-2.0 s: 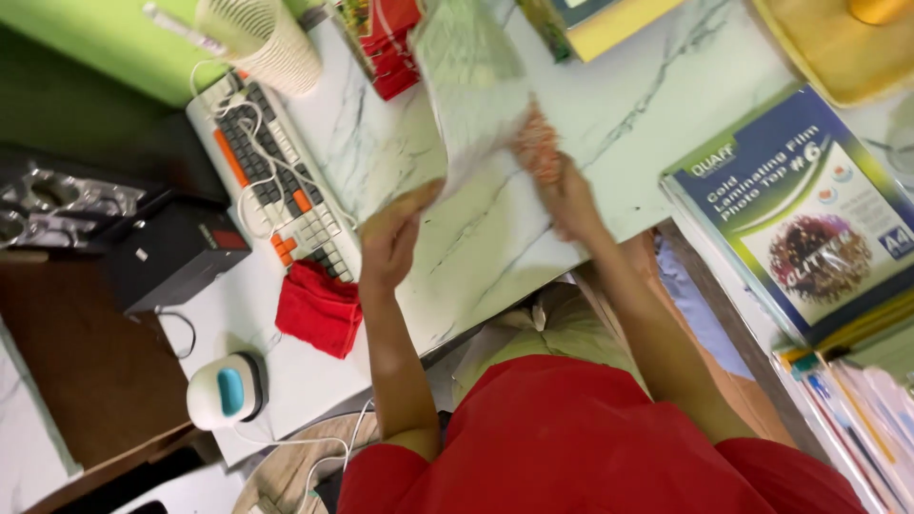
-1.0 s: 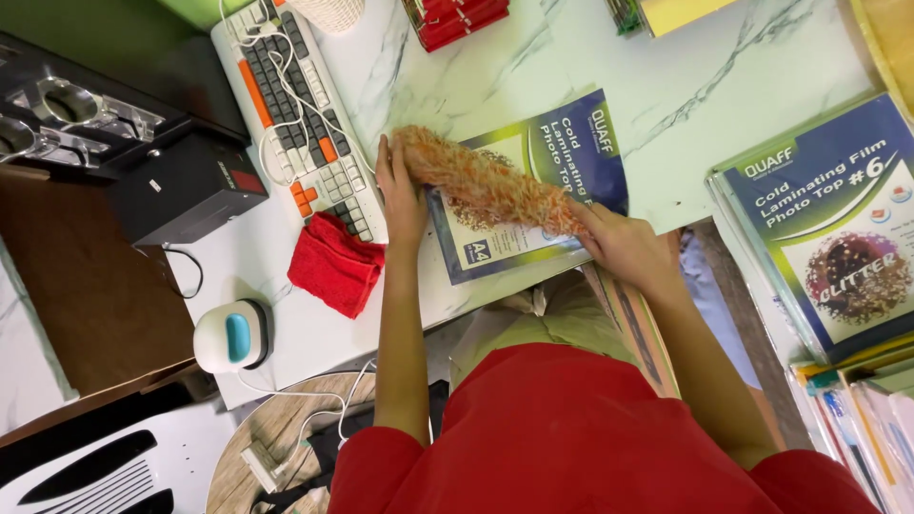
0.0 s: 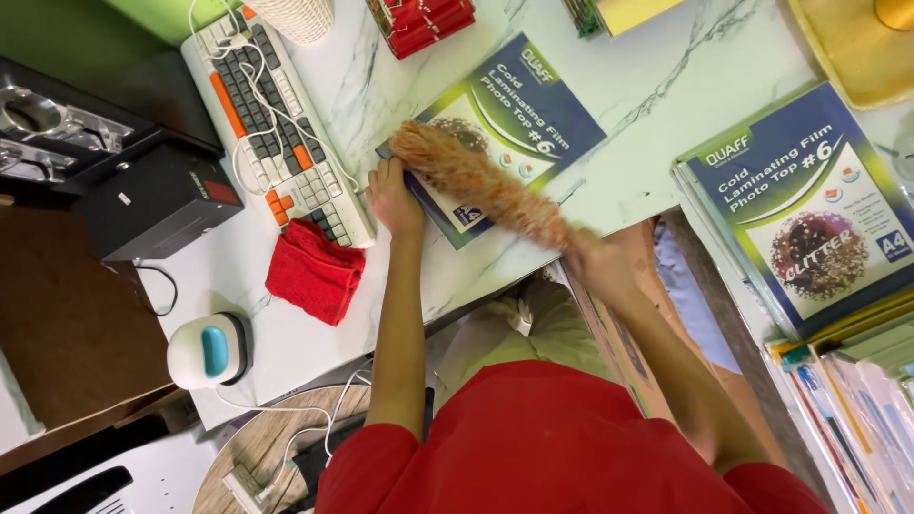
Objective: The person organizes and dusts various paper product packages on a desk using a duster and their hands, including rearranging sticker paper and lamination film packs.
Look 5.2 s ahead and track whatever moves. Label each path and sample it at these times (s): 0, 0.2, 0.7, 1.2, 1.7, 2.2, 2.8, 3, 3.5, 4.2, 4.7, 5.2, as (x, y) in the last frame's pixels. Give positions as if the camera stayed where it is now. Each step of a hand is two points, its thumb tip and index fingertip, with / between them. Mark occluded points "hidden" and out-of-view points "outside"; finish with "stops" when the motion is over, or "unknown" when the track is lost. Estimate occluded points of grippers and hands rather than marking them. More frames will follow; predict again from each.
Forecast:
orange and white fluffy duster: (483, 186) (577, 99) (592, 92) (549, 68) (444, 199) (490, 123) (518, 50) outside outside outside outside outside
blue glitter laminating film pack: (493, 140) (486, 128) (499, 132) (498, 128) (473, 143) (447, 152) (511, 144) (664, 74) (843, 181) (856, 169) (834, 185) (834, 185)
left hand: (402, 177)/(408, 167) (413, 180)/(418, 167) (420, 192)/(420, 175) (442, 204)/(446, 187) (426, 205)/(421, 197) (412, 208)/(406, 197) (529, 207)/(530, 182) (680, 239)/(711, 164) (726, 123)/(723, 86) (735, 125)/(744, 103) (721, 16)/outside outside
right hand: (572, 245)/(570, 223) (607, 207)/(612, 190) (623, 191)/(630, 164) (608, 191)/(616, 162) (541, 241)/(532, 212) (562, 202)/(558, 172) (570, 189)/(589, 130) (654, 198)/(677, 151) (884, 244)/(869, 232) (775, 217)/(822, 198) (725, 169)/(767, 135) (587, 78)/(604, 42)

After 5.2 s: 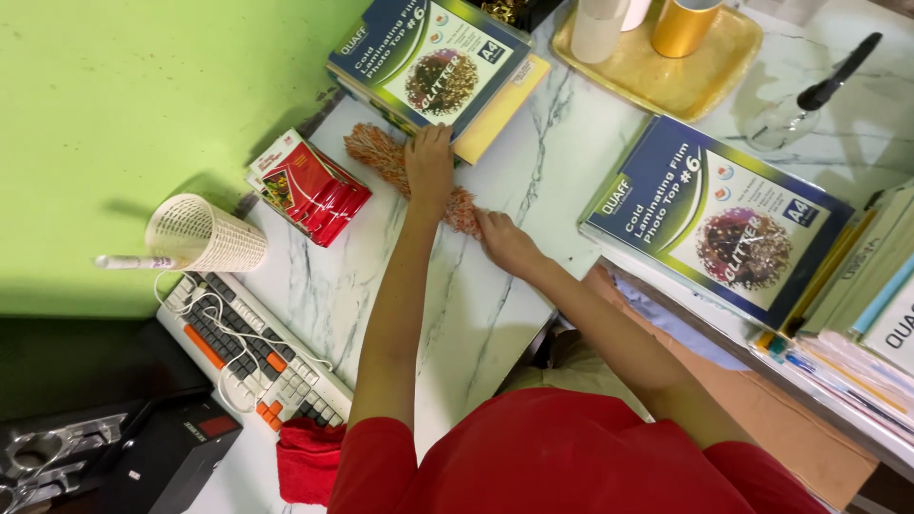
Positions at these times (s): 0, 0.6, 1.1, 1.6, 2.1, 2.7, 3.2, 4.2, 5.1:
orange and white fluffy duster: (404, 174) (432, 85) (427, 79) (447, 101) (555, 22) (469, 40) (499, 14) (465, 29) (465, 29)
blue glitter laminating film pack: (426, 64) (426, 64) (426, 64) (426, 64) (446, 62) (370, 87) (417, 116) (366, 164) (594, 126)
left hand: (450, 146)/(449, 127) (395, 174)/(385, 154) (443, 161)/(429, 137) (458, 132)/(435, 105) (512, 115)/(478, 73) (349, 133)/(359, 119) (357, 194)/(371, 167) (335, 205)/(366, 172) (476, 207)/(483, 194)
right hand: (479, 239)/(477, 211) (506, 166)/(500, 133) (501, 104)/(494, 85) (532, 112)/(521, 89) (600, 92)/(601, 76) (559, 121)/(551, 104) (542, 91)/(541, 73) (422, 175)/(405, 119) (736, 147)/(722, 125)

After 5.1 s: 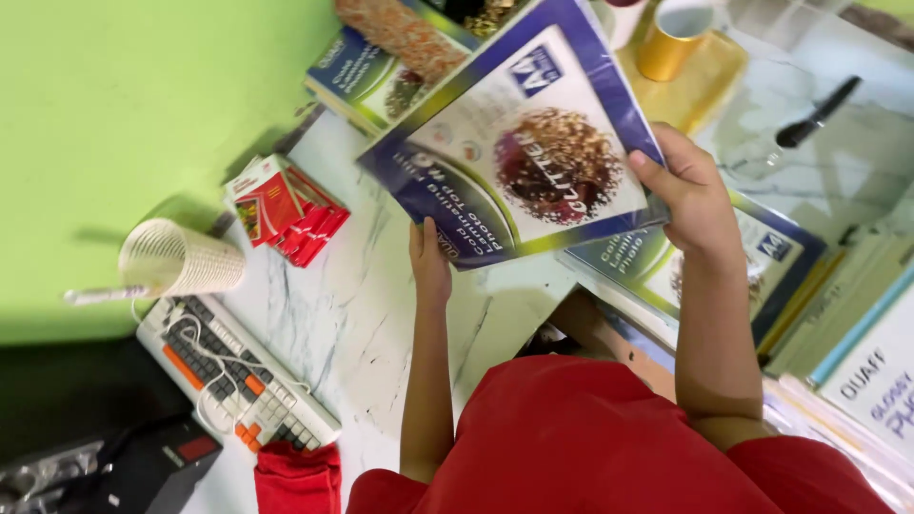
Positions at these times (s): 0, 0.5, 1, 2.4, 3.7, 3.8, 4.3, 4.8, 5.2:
orange and white fluffy duster: (404, 34) (404, 34) (404, 34) (404, 34) (394, 115) (406, 147) (507, 34) (516, 39) (520, 31)
blue glitter laminating film pack: (521, 143) (667, 221) (690, 233) (708, 238) (693, 222) stops
blue glitter laminating film pack: (374, 74) (374, 74) (374, 74) (374, 74) (374, 74) (374, 74) (374, 74) (414, 72) (413, 83)
left hand: (426, 220)/(434, 208) (582, 192)/(571, 199) (612, 201)/(603, 173) (594, 186)/(596, 168) (419, 159)/(385, 141) (418, 159)/(385, 141) (450, 126)/(432, 101) (476, 133)/(450, 97) (445, 130)/(443, 110)
right hand: (634, 160)/(623, 141) (728, 274)/(775, 248) (716, 300)/(742, 300) (631, 174)/(648, 142) (484, 132)/(473, 118) (498, 144)/(481, 131) (570, 101)/(561, 71) (572, 107)/(567, 75) (575, 105)/(571, 74)

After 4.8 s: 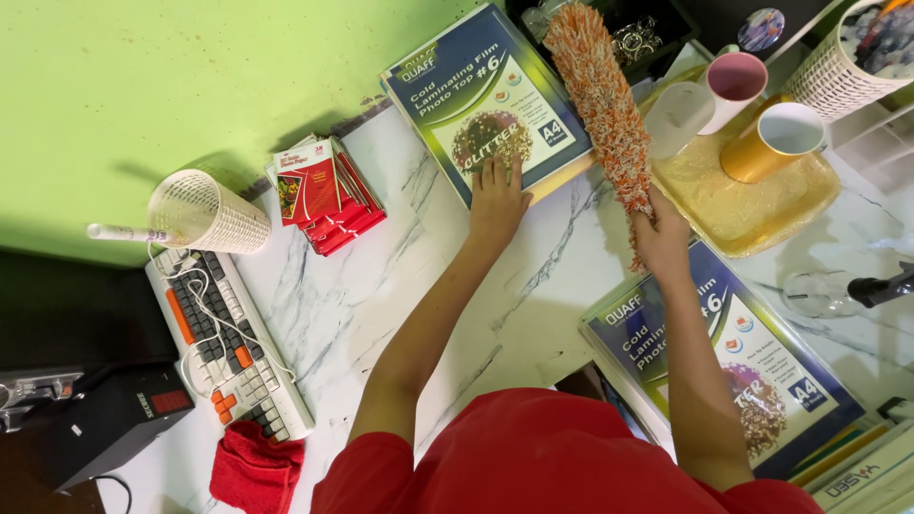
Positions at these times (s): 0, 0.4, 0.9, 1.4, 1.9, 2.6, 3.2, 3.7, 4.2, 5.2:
orange and white fluffy duster: (603, 114) (611, 109) (593, 125) (528, 135) (457, 178) (536, 93) stops
blue glitter laminating film pack: (486, 107) (480, 117) (438, 90) (488, 153) (487, 155) (451, 211) (714, 300) (735, 361) (717, 352) (725, 356)
left hand: (529, 194)/(514, 152) (497, 181)/(502, 160) (409, 134)/(418, 116) (403, 211)/(422, 192) (419, 210)/(426, 199) (450, 256)/(454, 232) (761, 429)/(808, 356) (650, 309)/(647, 278) (641, 305)/(642, 277) (641, 306)/(643, 278)
right hand: (639, 213)/(645, 178) (642, 214)/(650, 180) (630, 230)/(632, 193) (592, 218)/(586, 194) (550, 247)/(533, 220) (520, 248)/(507, 197) (828, 372)/(788, 324) (822, 437)/(798, 409) (739, 404)/(780, 385) (726, 380)/(769, 364)

